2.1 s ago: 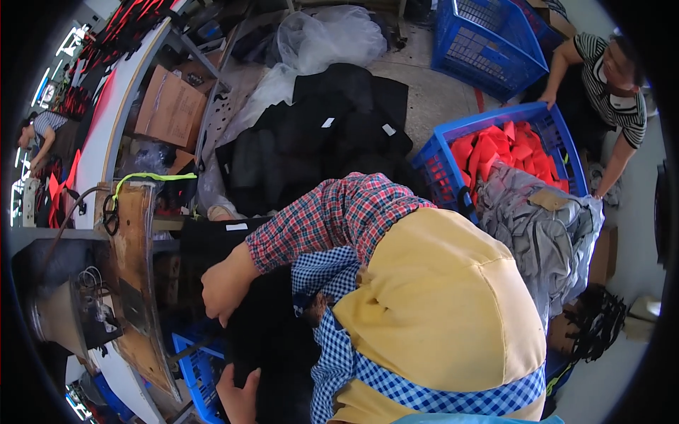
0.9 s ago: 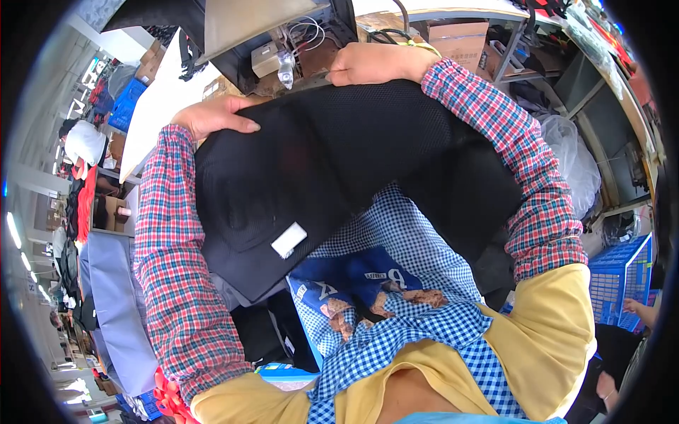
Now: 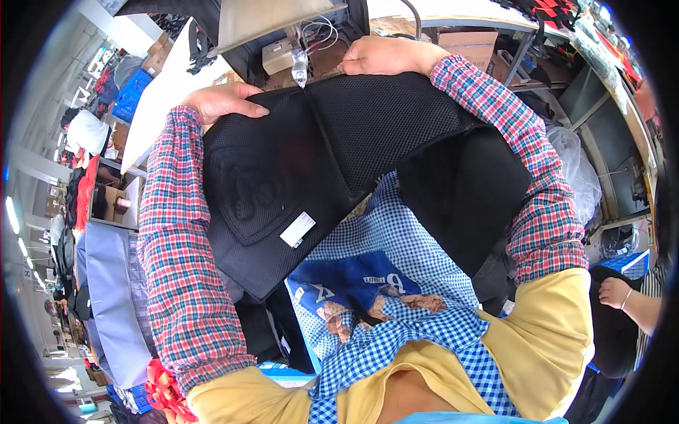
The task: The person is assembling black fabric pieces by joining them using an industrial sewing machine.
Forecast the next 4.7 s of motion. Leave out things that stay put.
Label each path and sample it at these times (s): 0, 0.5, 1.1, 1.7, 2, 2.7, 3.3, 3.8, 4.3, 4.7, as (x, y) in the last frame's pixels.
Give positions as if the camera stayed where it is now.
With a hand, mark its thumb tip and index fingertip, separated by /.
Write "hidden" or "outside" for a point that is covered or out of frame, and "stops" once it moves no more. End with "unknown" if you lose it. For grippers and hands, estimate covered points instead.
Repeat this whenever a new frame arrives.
black mesh fabric panel: (403, 127) (421, 130) (388, 122) (529, 111) (464, 206) hidden hidden hidden hidden hidden
black mesh fabric panel: (271, 185) (268, 177) (261, 191) (264, 237) (305, 259) (275, 215) (289, 200) (466, 239) (481, 195) (460, 239)
black mesh fabric panel: hidden hidden hidden hidden hidden hidden hidden (269, 237) (334, 290) (352, 277)
left hand: (263, 115)/(271, 109) (260, 104)/(262, 90) (246, 106)/(256, 99) (216, 194)/(220, 191) (295, 219)/(297, 205) (259, 116)/(261, 117) (271, 105)/(271, 104) (288, 262)/(286, 258) (376, 313)/(364, 324) (329, 270)/(317, 246)
right hand: (339, 66)/(358, 73) (336, 65)/(355, 67) (316, 66)/(328, 63) (551, 94)/(552, 96) (411, 165)/(404, 127) (317, 159)/(315, 153) (326, 143)/(334, 137) (464, 125)/(449, 103) (413, 341)/(409, 284) (402, 245)/(409, 212)

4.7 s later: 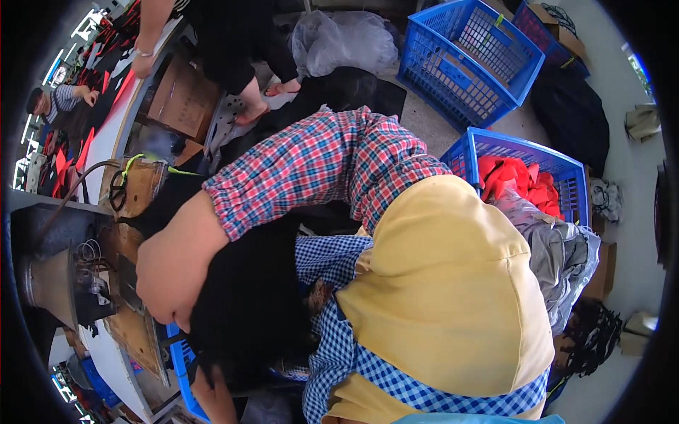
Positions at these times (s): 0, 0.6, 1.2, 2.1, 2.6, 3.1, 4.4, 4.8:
black mesh fabric panel: (228, 265) (191, 266) (160, 260) (150, 258) (153, 176) hidden hidden hidden
black mesh fabric panel: (239, 350) (182, 351) (172, 338) (164, 335) (192, 389) hidden (254, 377) (278, 340)
left hand: (215, 368)/(205, 360) (129, 344)/(136, 351) (115, 311)/(124, 321) (107, 308)/(116, 321) (126, 380)/(128, 376) (190, 378)/(200, 389) (230, 308)/(232, 308) (243, 334)/(205, 332)
right hand: (189, 332)/(179, 307) (130, 291)/(136, 271) (116, 267)/(121, 254) (102, 262)/(108, 252) (108, 163)/(117, 152) outside/(239, 342) (272, 334)/(266, 331) (239, 273)/(225, 273)

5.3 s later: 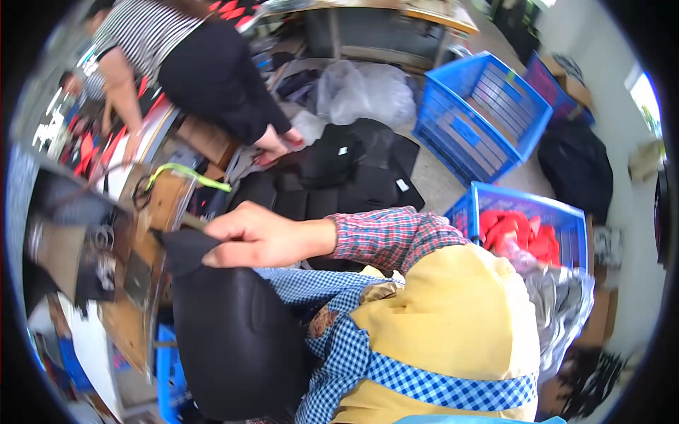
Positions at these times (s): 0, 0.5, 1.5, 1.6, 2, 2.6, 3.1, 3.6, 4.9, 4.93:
black mesh fabric panel: (233, 334) (245, 258) (271, 186) (282, 181) (336, 187) (310, 247) (229, 234) (183, 256) (167, 243) (168, 243)
black mesh fabric panel: hidden hidden (268, 305) (268, 305) (268, 305) (249, 351) (199, 351) (175, 338) (166, 325) (166, 326)
left hand: (321, 318)/(319, 285) (263, 334)/(252, 310) (234, 200)/(228, 213) (240, 200)/(232, 208) (279, 230)/(273, 242) (205, 305)/(209, 289) (141, 319)/(142, 318) (123, 308)/(127, 306) (112, 296)/(114, 293) (112, 296)/(114, 293)
right hand: (212, 262)/(229, 257) (210, 160)/(210, 173) (275, 239)/(285, 259) (276, 237)/(287, 251) (294, 220)/(277, 194) (231, 256)/(232, 246) (166, 264)/(170, 256) (130, 247)/(139, 232) (115, 238)/(124, 224) (116, 236)/(125, 222)

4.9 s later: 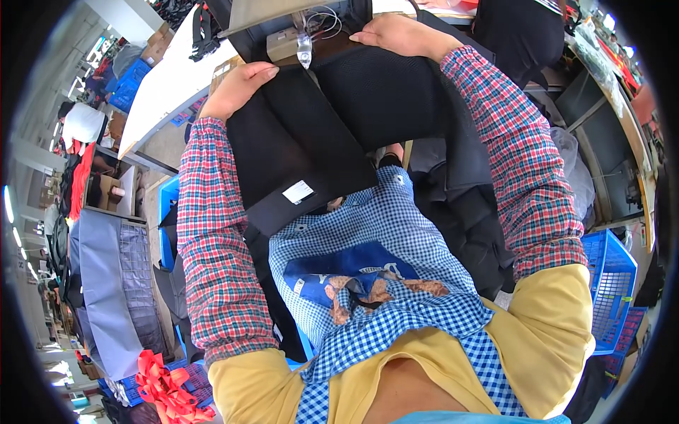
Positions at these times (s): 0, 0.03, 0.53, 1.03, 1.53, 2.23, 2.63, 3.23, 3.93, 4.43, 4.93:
black mesh fabric panel: (393, 101) (392, 101) (427, 79) hidden hidden hidden hidden hidden hidden hidden hidden
black mesh fabric panel: (292, 148) (292, 149) (270, 145) (292, 222) (407, 256) (417, 137) (392, 110) (389, 112) (495, 129) hidden hidden
left hand: (275, 71)/(274, 71) (275, 71)/(275, 71) (226, 83)/(230, 84) (279, 126)/(290, 121) (396, 146)/(401, 153) (344, 96)/(357, 91) (335, 85)/(342, 78) (333, 88)/(340, 80) outside outside/(118, 407) (271, 262)/(265, 263)
right hand: (353, 38)/(367, 38) (354, 38)/(369, 39) (417, 22)/(426, 25) (359, 190)/(306, 161) (393, 244)/(354, 245) (368, 75)/(368, 69) (348, 60)/(360, 56) (345, 64)/(359, 59) (519, 108)/(521, 91) (392, 184)/(396, 175) (391, 165)/(392, 161)

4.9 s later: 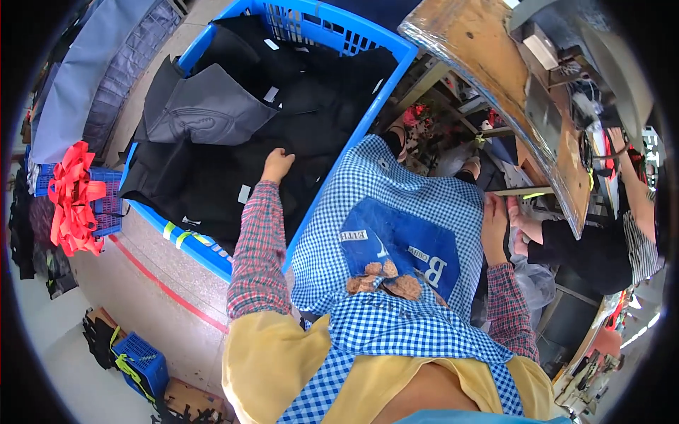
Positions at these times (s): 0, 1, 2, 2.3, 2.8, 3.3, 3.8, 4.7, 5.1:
black mesh fabric panel: (228, 180) (237, 181) (387, 281) (406, 352) (443, 347) (486, 394) (393, 361) (521, 311) (536, 266)
black mesh fabric panel: hidden hidden (210, 274) (210, 274) (210, 274) (447, 168) (384, 150) (425, 227) (425, 227)
left hand: (293, 154)/(283, 148) (310, 145)/(302, 152) (324, 297)/(325, 256) (374, 395)/(379, 342) (344, 384)/(348, 365) (418, 254)/(414, 203) (378, 184)/(396, 144) (465, 247)/(462, 227) (533, 103)/(530, 90)
right hand: (489, 200)/(489, 196) (496, 217)/(491, 210) (431, 201)/(422, 192) (415, 217)/(403, 209) (460, 229)/(452, 222) (496, 328)/(505, 313) (410, 339)/(405, 320) (519, 225)/(521, 207) (529, 189)/(534, 166)

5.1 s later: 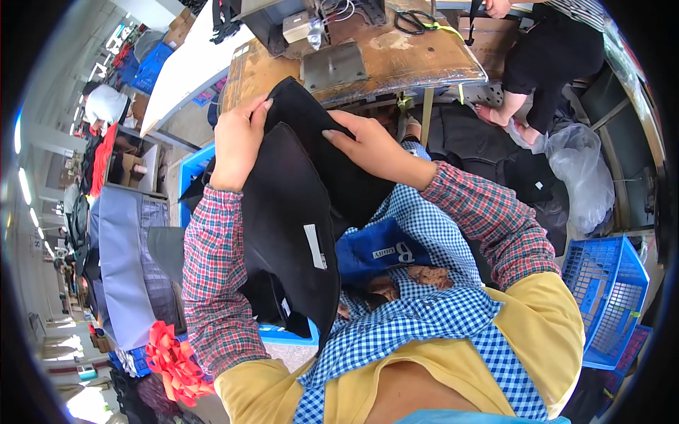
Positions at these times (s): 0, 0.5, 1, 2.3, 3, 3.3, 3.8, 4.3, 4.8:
black mesh fabric panel: (308, 191) (313, 156) (315, 151) (516, 232) (423, 121) (441, 101) (429, 79) stops
black mesh fabric panel: (265, 286) (265, 286) (265, 286) (381, 277) (340, 179) (345, 130) (333, 119) (335, 116) (336, 112)
left hand: (265, 104)/(264, 97) (281, 69)/(280, 64) (287, 64)/(285, 59) (447, 184)/(424, 174) (310, 128)/(308, 100) (319, 93)/(315, 74) (313, 77)/(310, 65) stops
right hand: (327, 135)/(317, 119) (324, 105)/(319, 92) (327, 103)/(323, 88) (484, 168)/(483, 147) (380, 77)/(400, 75) (378, 50)/(407, 49) (366, 35)/(388, 39) (366, 25)/(392, 30) (368, 28)/(388, 32)

